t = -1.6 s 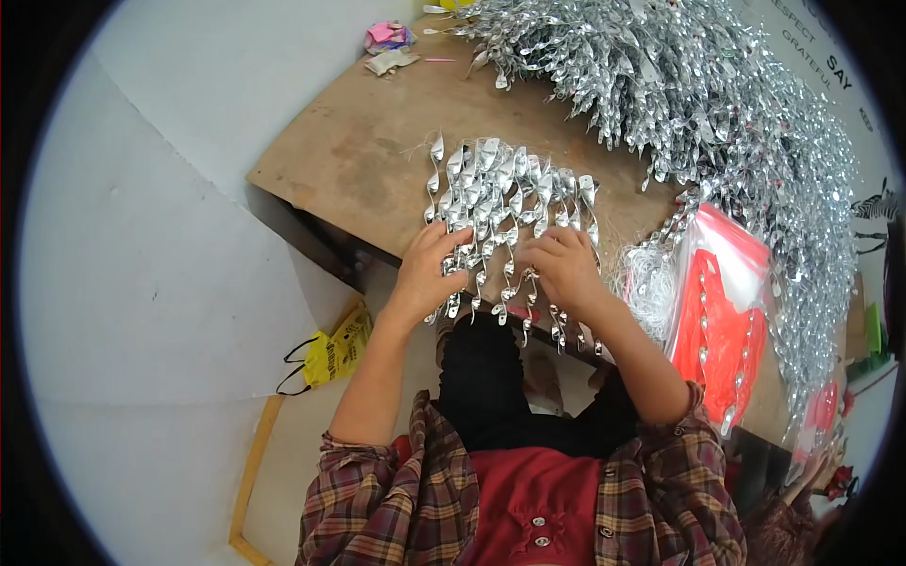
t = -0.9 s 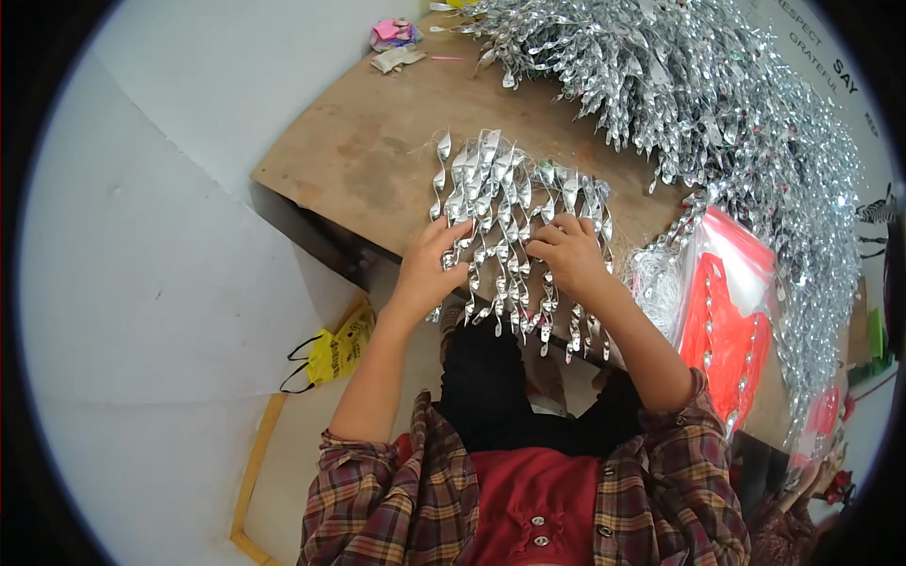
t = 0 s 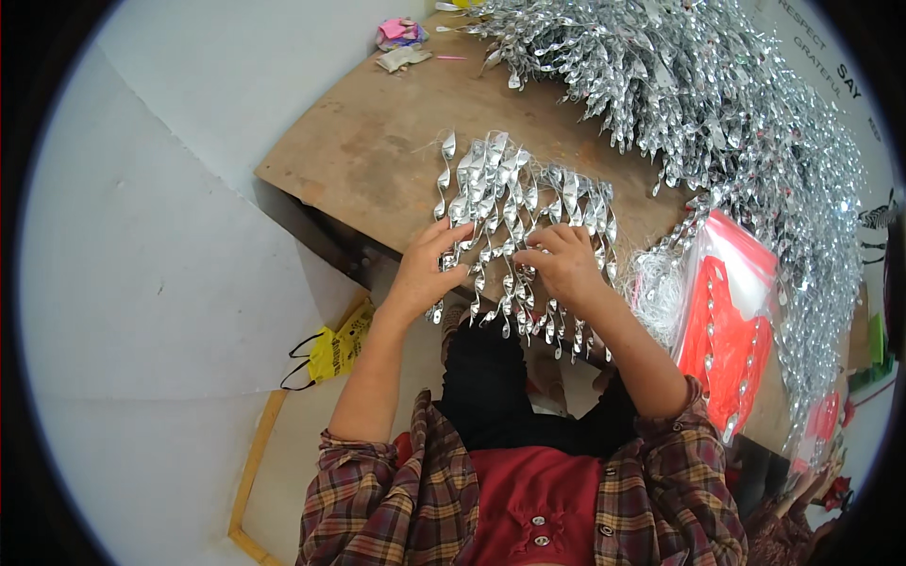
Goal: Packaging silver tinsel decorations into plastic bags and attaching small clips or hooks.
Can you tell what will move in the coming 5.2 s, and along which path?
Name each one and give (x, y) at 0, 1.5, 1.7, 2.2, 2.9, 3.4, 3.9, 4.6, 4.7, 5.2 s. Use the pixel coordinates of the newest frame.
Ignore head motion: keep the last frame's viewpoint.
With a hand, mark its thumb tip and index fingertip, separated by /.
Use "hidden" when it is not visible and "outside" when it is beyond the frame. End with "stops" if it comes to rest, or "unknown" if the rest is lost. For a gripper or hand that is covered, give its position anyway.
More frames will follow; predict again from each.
small bunch of three silver twisted strips: (457, 219) (445, 220) (443, 217) (441, 216) (435, 213) (434, 213) (431, 213) (430, 210) (428, 210) (432, 197)
left hand: (461, 268)/(468, 228) (433, 249)/(437, 221) (432, 249)/(435, 222) (430, 249)/(433, 220) (431, 249)/(435, 221) (429, 249)/(433, 221) (429, 249)/(432, 220) (429, 246)/(432, 218) (427, 245)/(428, 217) (436, 210)/(427, 190)
right hand: (543, 264)/(523, 260) (520, 255)/(507, 251) (522, 254)/(508, 254) (494, 256)/(471, 248) (511, 253)/(490, 246) (510, 259)/(488, 252) (507, 252)/(487, 246) (472, 265)/(446, 257) stops

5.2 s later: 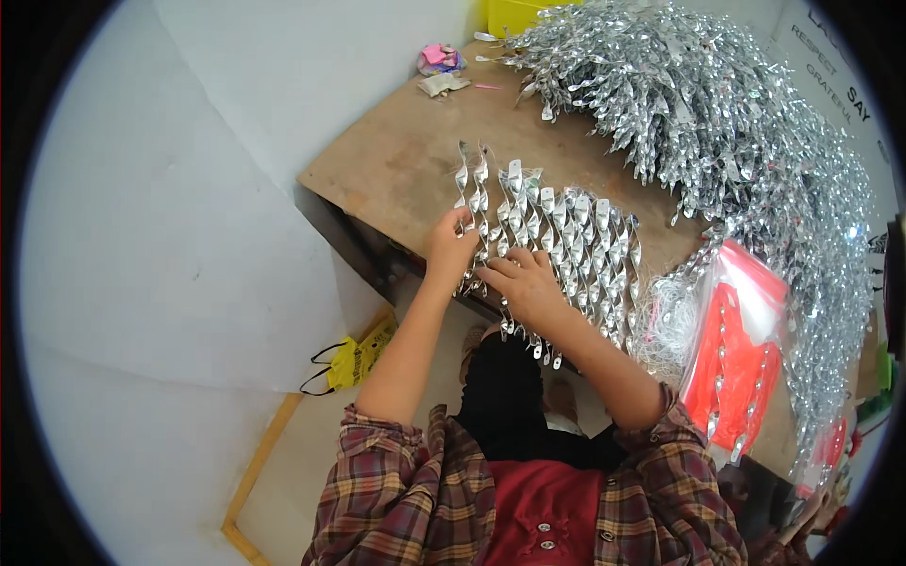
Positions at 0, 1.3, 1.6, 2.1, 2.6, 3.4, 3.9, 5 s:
small bunch of three silver twisted strips: (471, 216) (462, 209) (420, 197) (420, 185) stops
left hand: (474, 230)/(466, 210) (465, 218)/(460, 201) (415, 206)/(415, 185) (414, 200)/(421, 178) (518, 246)/(503, 214) (554, 253)/(547, 216) (564, 259)/(559, 235) (666, 377)/(691, 360)
right hand: (505, 288)/(483, 272) (509, 267)/(491, 245) (507, 278)/(486, 260) (572, 300)/(553, 285) (617, 299)/(626, 271) (582, 278)/(602, 249) (574, 275)/(588, 251) (684, 416)/(695, 401)

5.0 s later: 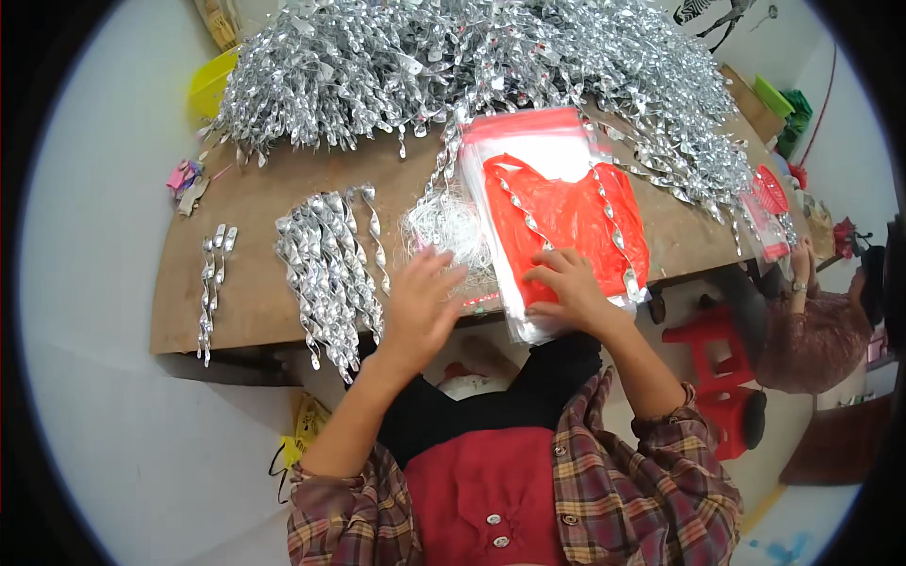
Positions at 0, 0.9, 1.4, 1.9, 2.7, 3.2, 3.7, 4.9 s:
clear self-seal plastic bag: hidden (535, 214) (625, 67) (524, 211) (508, 257) (509, 229) (500, 230) (444, 493)
left hand: (450, 298)/(456, 266) (559, 323)/(561, 283) (561, 320)/(561, 281) (417, 226)/(436, 220) (445, 266)/(443, 241) (439, 246)/(415, 205) (464, 288)/(459, 261) (324, 421)/(322, 419)
right hand: (535, 306)/(533, 285) (550, 163)/(555, 164) (674, 5)/(675, 4) (501, 232)/(486, 228) (512, 242)/(502, 229) (522, 301)/(517, 300) (498, 262)/(489, 254) (397, 350)/(406, 352)

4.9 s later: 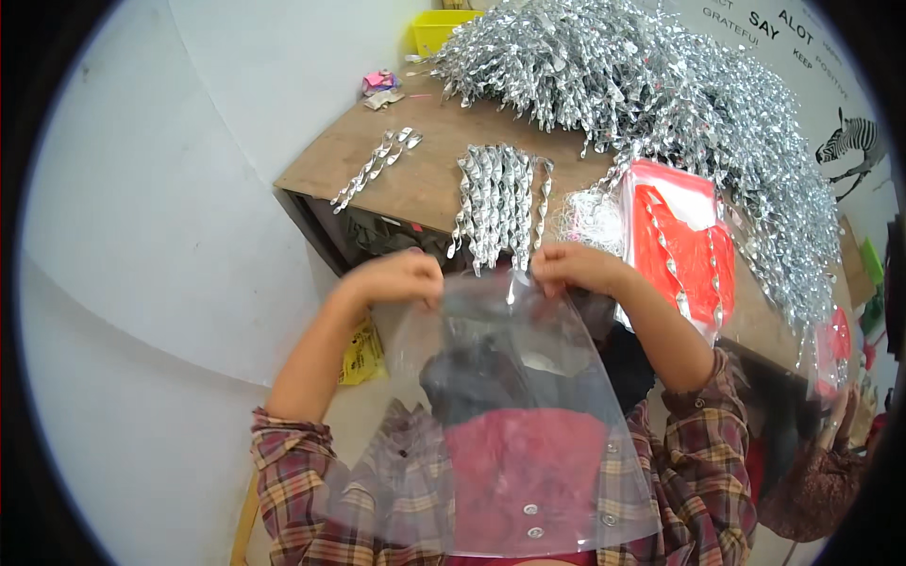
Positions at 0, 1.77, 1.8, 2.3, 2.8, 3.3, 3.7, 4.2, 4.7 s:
large bunch of silver twisted strips: (500, 204) (500, 204) (500, 204) (500, 204) (500, 204) (500, 204) (507, 175) (511, 185) (512, 197)
clear self-seal plastic bag: (495, 417) (505, 374) (504, 376) (491, 353) (483, 322) (483, 287) (492, 258) (491, 237) (493, 233)
left hand: (441, 291)/(438, 291) (450, 280)/(454, 279) (449, 279)/(453, 278) (452, 261)/(453, 259) (454, 229)/(454, 229) (466, 194)/(465, 194) (465, 188)/(466, 188) stops
right hand: (539, 269)/(543, 276) (546, 281)/(544, 280) (545, 280)/(544, 278) (540, 266)/(539, 264) (539, 240)/(537, 239) (537, 205)/(536, 206) (552, 159)/(554, 153) (547, 146)/(553, 151) (521, 134)/(527, 132)

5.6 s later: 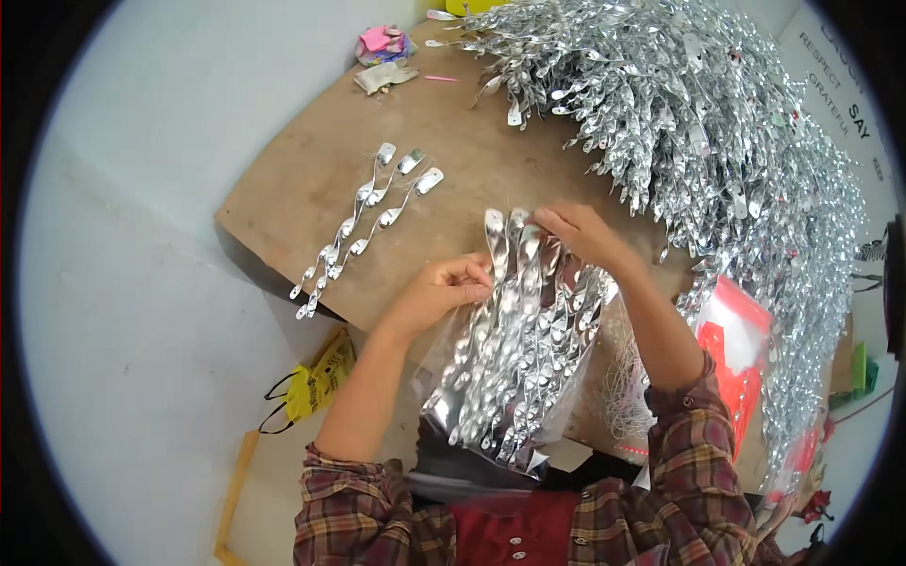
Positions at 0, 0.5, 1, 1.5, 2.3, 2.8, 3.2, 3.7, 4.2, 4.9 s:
large bunch of silver twisted strips: (521, 337) (520, 342) (505, 341) (496, 355) (511, 321) (534, 390) (601, 403) (660, 308) (640, 288) (554, 285)
clear self-seal plastic bag: (505, 375) (509, 375) (500, 378) (493, 387) (511, 376) (549, 416) (620, 415) (675, 310) (663, 275) (559, 315)
left hand: (489, 293)/(492, 287) (493, 286)/(494, 281) (486, 278)/(486, 275) (484, 275)/(486, 271) (447, 313)/(446, 316) (426, 457)/(429, 448) (464, 428)/(469, 419) (564, 264)/(573, 256) (590, 145)/(593, 146) (619, 358)/(633, 349)
right hand: (543, 209)/(545, 216) (563, 198)/(557, 195) (614, 256)/(604, 246) (538, 232)/(534, 229) (621, 355)/(619, 356) (689, 408)/(687, 408) (788, 436)/(778, 436) (834, 358)/(826, 358) (829, 340)/(821, 344) (494, 419)/(472, 420)

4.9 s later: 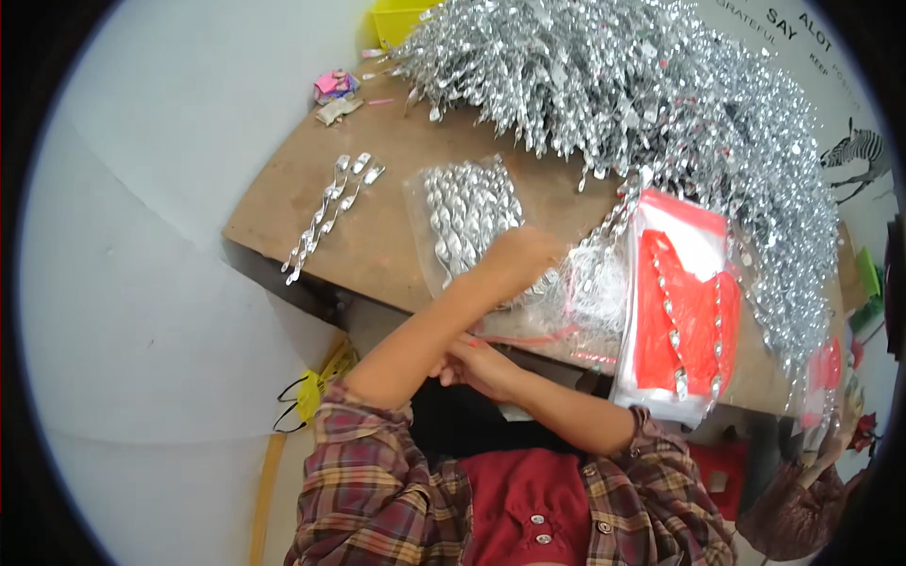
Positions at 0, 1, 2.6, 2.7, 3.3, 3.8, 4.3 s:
large bunch of silver twisted strips: (478, 226) (477, 243) (471, 251) (471, 251) (466, 250) stops
clear self-seal plastic bag: (481, 243) (479, 259) (473, 273) (473, 273) (466, 267) (464, 257) (463, 250)
left hand: (546, 269)/(557, 258) (445, 346)/(453, 359) (394, 344)/(398, 299) (397, 343)/(406, 302) (426, 343)/(442, 328) (420, 320)/(426, 318) (422, 309)/(410, 290)
right hand: (443, 339)/(429, 348) (456, 361)/(461, 355) (736, 373)/(733, 360) (706, 373)/(707, 351) (527, 354)/(509, 328) (516, 313)/(511, 306) (530, 299)/(520, 265)

